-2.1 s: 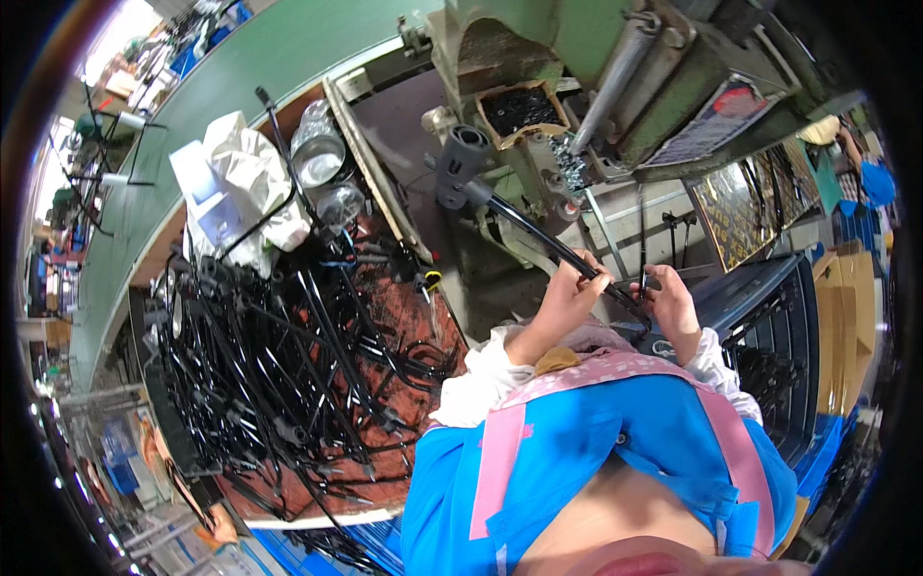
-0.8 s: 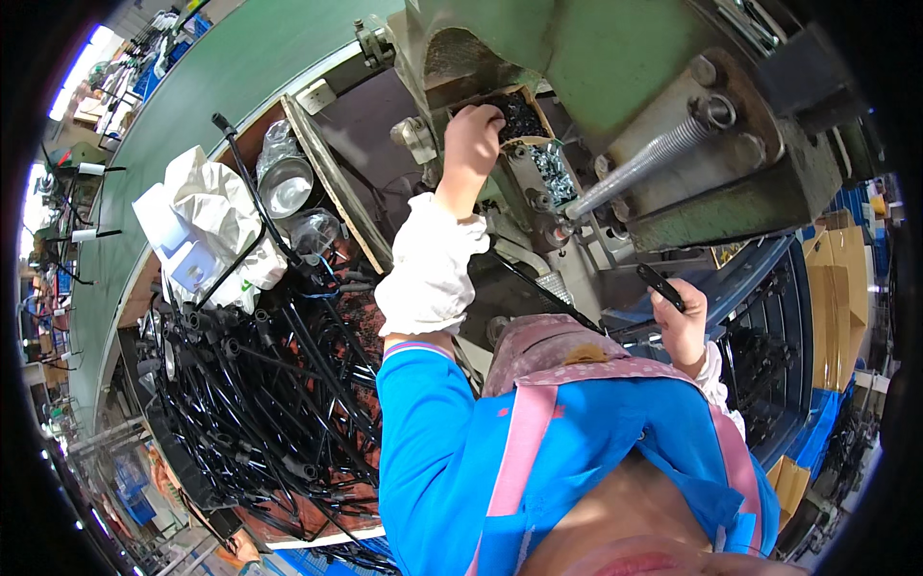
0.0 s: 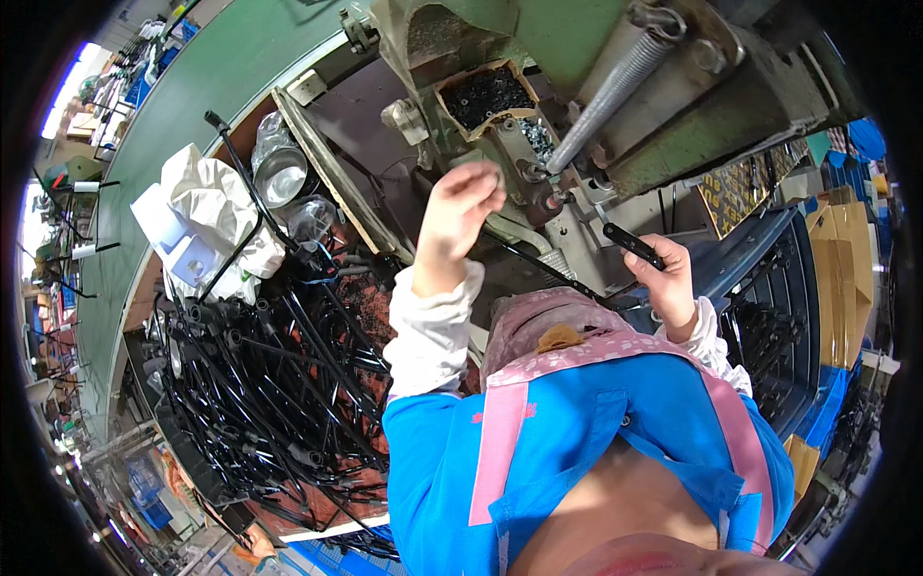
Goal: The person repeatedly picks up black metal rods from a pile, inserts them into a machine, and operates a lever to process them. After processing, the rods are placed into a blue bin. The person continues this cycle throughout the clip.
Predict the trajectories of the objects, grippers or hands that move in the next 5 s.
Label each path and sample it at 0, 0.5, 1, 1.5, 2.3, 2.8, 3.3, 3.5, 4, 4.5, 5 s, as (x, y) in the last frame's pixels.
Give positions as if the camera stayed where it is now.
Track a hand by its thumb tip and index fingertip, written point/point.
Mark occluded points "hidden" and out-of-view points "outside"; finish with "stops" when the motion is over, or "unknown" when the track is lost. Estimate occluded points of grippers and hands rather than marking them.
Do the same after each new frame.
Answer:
bent black metal rod with plastic joint: (555, 274) (539, 267) (557, 269) (553, 249) (554, 266) (570, 262) (578, 269) (576, 267) (564, 254) (554, 244) hidden
left hand: (484, 182)/(492, 172) (441, 193)/(441, 187) (516, 101)/(515, 101) (478, 94)/(481, 89) (511, 141)/(513, 135) (562, 186)/(564, 176) (552, 189)/(556, 189) (542, 200)/(543, 189) (546, 222)/(551, 222) (518, 239)/(506, 225) (490, 256)/(471, 255)
right hand: (625, 258)/(625, 254) (618, 266)/(618, 263) (652, 277)/(653, 269) (647, 266)/(650, 272) (637, 276)/(635, 259) (623, 233)/(607, 234) (613, 223)/(597, 229) (600, 209)/(585, 215) (566, 221)/(558, 232) (721, 147)/(712, 150) (767, 110)/(773, 114)

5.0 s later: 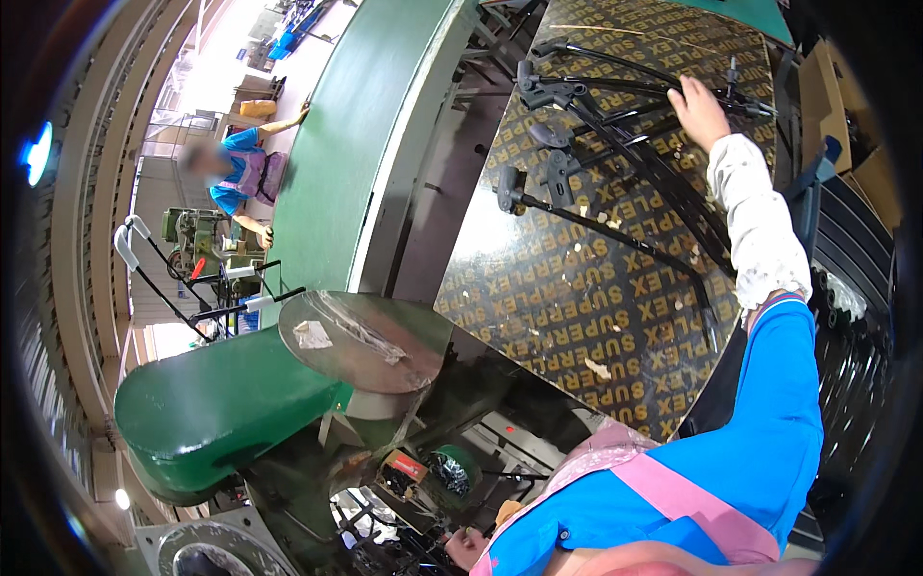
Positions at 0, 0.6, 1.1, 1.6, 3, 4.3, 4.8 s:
bent black metal rod with plastic joint: (639, 68) (615, 102) (590, 217) (599, 208) outside (434, 533) (432, 534)
bunch of black metal rods: (642, 158) (623, 175) (571, 279) outside stops
left hand: (468, 530)/(462, 529) (640, 341)/(605, 308) (642, 341)/(611, 322) (619, 394)/(603, 371) (470, 569)/(453, 569) (426, 530)/(413, 523) (426, 531)/(412, 523)
right hand: (670, 91)/(682, 77) (638, 137)/(666, 125) (615, 298)/(636, 274) (633, 246)/(643, 249) (505, 568)/(508, 563) (471, 532)/(477, 526) (470, 532)/(476, 526)

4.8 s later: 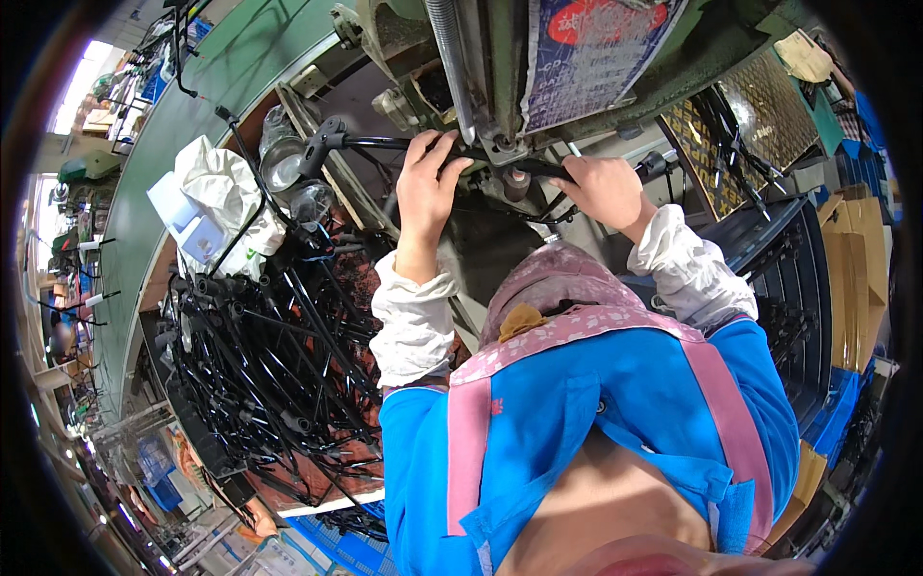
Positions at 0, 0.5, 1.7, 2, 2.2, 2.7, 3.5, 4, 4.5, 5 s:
bent black metal rod with plastic joint: (498, 158) (495, 147) (517, 234) (504, 227) (503, 226) (500, 225) (494, 227) (494, 225) (498, 178) (491, 142)
left hand: (465, 163)/(453, 137) (484, 150)/(466, 127) (472, 83)/(474, 85) (474, 87)/(471, 80) (467, 81)/(463, 78) (449, 78)/(451, 69) (506, 142)/(507, 139) (522, 163)/(519, 160) (490, 207)/(483, 163) (490, 154)/(483, 128)
right hand: (555, 185)/(577, 174) (558, 177)/(575, 165) (570, 292)/(565, 275) (563, 290)/(560, 274) (564, 291)/(561, 277) (558, 280)/(556, 266) (551, 278)/(549, 261) (550, 276)/(552, 261) (559, 227)/(567, 221) (532, 172)/(531, 157)

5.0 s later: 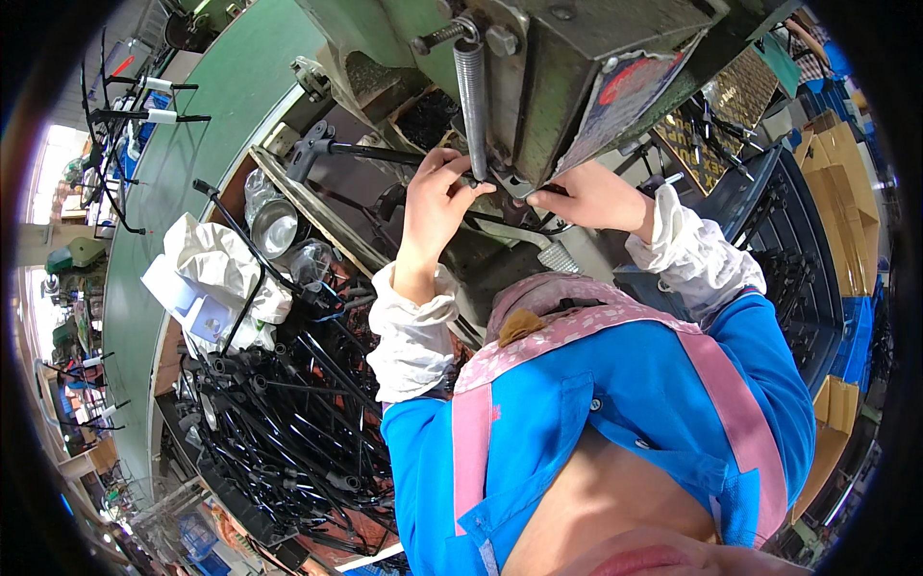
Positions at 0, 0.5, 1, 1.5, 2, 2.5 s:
left hand: (488, 187)/(476, 162) (478, 180)/(472, 155) (490, 193)/(478, 173) (484, 198)/(472, 175) (493, 270)/(486, 260) (492, 297)/(486, 289)
right hand: (535, 199)/(530, 183) (537, 198)/(548, 181) (530, 207)/(551, 200) (541, 215)/(559, 200) stops

